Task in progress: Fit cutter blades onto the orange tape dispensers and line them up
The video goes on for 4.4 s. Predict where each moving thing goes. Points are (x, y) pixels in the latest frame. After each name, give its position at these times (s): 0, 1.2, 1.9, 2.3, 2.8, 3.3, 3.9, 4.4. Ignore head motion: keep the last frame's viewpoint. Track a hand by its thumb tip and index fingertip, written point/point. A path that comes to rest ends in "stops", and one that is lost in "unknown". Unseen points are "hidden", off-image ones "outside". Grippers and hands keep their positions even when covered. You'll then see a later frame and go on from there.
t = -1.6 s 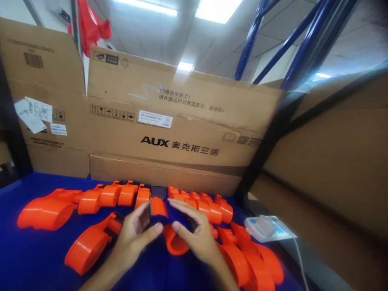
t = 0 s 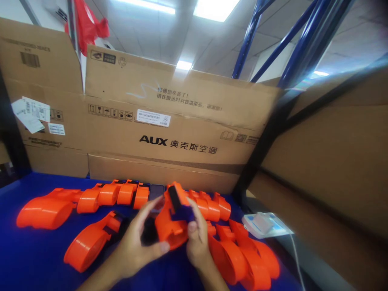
orange tape dispenser: (172, 220) hidden (72, 246) stops
orange tape dispenser: (56, 212) (56, 212) (56, 212) (58, 214) (102, 209) (165, 230) (140, 224) (140, 223)
right hand: (190, 221)/(183, 195) (179, 212)/(180, 191) (178, 211)/(180, 191) (176, 211)/(183, 187) (169, 209)/(172, 188) (181, 196)/(177, 193) (158, 246)/(150, 238) (152, 248)/(143, 238)

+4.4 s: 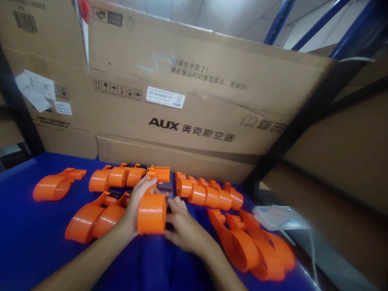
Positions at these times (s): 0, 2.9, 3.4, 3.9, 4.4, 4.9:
orange tape dispenser: (152, 209) hidden (147, 207) (150, 212) (162, 228) (162, 231)
right hand: (162, 230)/(153, 221) (158, 220)/(157, 219) (171, 217)/(168, 214) (176, 227)/(174, 226) (199, 185)/(198, 183) (198, 185)/(197, 184)

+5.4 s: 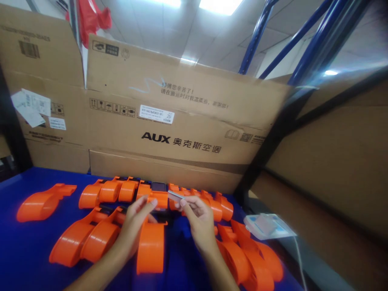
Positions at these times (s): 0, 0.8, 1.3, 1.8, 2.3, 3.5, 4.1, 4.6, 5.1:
orange tape dispenser: (152, 241) (156, 248) (148, 241) (148, 240) (148, 238) (160, 249) (155, 247) (155, 247) (157, 251)
metal cutter blade: (176, 196) (169, 198) (161, 191) (159, 190) (156, 189) (165, 196) (161, 195) stops
black plastic blade clip: hidden hidden hidden hidden (174, 200) (167, 202) (161, 199) stops
left hand: (158, 199)/(156, 201) (164, 207)/(164, 212) (155, 200)/(156, 208) unknown
right hand: (182, 200)/(181, 201) (176, 206)/(172, 201) (174, 212)/(167, 199) (163, 230)/(166, 229) (178, 205)/(180, 204) (176, 207)/(173, 197) (183, 220)/(182, 222) (186, 215)/(182, 218) (182, 209)/(185, 206)

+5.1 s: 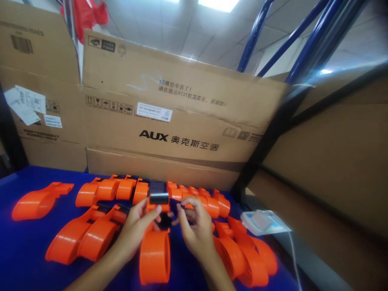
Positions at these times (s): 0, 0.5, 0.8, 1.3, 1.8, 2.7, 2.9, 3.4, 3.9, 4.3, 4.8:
orange tape dispenser: (155, 248) (154, 250) (154, 253) (154, 253) (154, 252) (159, 260) (152, 259) (134, 239) (137, 241) (144, 247) (149, 252)
dark blue plastic piece: (181, 207) (175, 210) (174, 210) (173, 214) (175, 215) (166, 210) (164, 213) (132, 188) (137, 189) (146, 195) (155, 200)
left hand: (161, 206)/(159, 206) (161, 206)/(160, 206) (164, 209)/(164, 205) (164, 210)/(164, 205) (163, 208)/(162, 206) (167, 214)/(169, 205) (162, 207)/(165, 201) (132, 186)/(145, 188) (135, 186)/(147, 187) (145, 190)/(154, 190) (154, 195)/(162, 195)
right hand: (179, 206)/(182, 204) (176, 210)/(179, 216) (174, 212)/(177, 222) (172, 216)/(176, 223) (177, 216)/(180, 217) (172, 210)/(176, 208) (177, 204)/(173, 206) (146, 279)/(142, 244) (150, 242)/(145, 237) (174, 205)/(170, 203) (171, 208)/(169, 201)

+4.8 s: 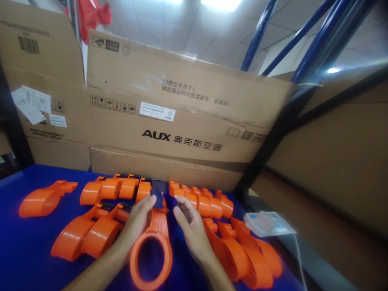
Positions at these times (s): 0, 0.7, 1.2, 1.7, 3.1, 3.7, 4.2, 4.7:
orange tape dispenser: (152, 250) (176, 222) (175, 221) (169, 213) (170, 209) (58, 165) (81, 182) (92, 191)
dark blue plastic piece: (158, 199) (173, 203) (174, 205) (179, 211) (189, 197) (102, 152) hidden hidden
left hand: (157, 194)/(165, 194) (164, 207)/(158, 189) (165, 207)/(159, 188) (165, 215)/(160, 186) (171, 225)/(164, 191) (75, 161)/(76, 154) unknown
right hand: (174, 206)/(172, 200) (180, 211)/(179, 197) (177, 210)/(178, 196) (170, 220)/(177, 193) unknown

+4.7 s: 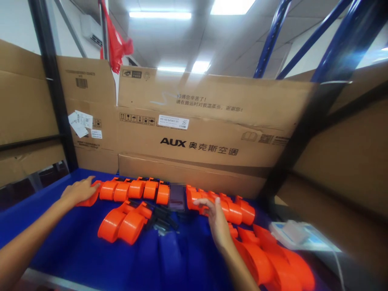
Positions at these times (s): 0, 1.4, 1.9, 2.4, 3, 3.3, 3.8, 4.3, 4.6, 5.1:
orange tape dispenser: (89, 194) (182, 225) (168, 214) (172, 226) (175, 228) (175, 227) (175, 228) (175, 226) (176, 227) (178, 231)
metal cutter blade: hidden hidden hidden (193, 205) (196, 197) (195, 197) (193, 198) (190, 195) (190, 195) (186, 195)
left hand: (101, 179)/(94, 176) (189, 199)/(189, 201) (167, 189)/(166, 192) (173, 196)/(173, 197) (176, 198)/(175, 200) (176, 197)/(174, 203) (176, 198)/(174, 201) (175, 197)/(174, 197) (177, 198)/(176, 198) (181, 201)/(181, 200)
right hand: (217, 197)/(195, 202) (203, 197)/(195, 208) (182, 233)/(179, 233) (200, 203)/(199, 205) (202, 200)/(201, 198) (200, 201)/(199, 199) (198, 201)/(196, 199) (201, 202)/(198, 200) (201, 202)/(198, 202) (197, 203)/(194, 206)

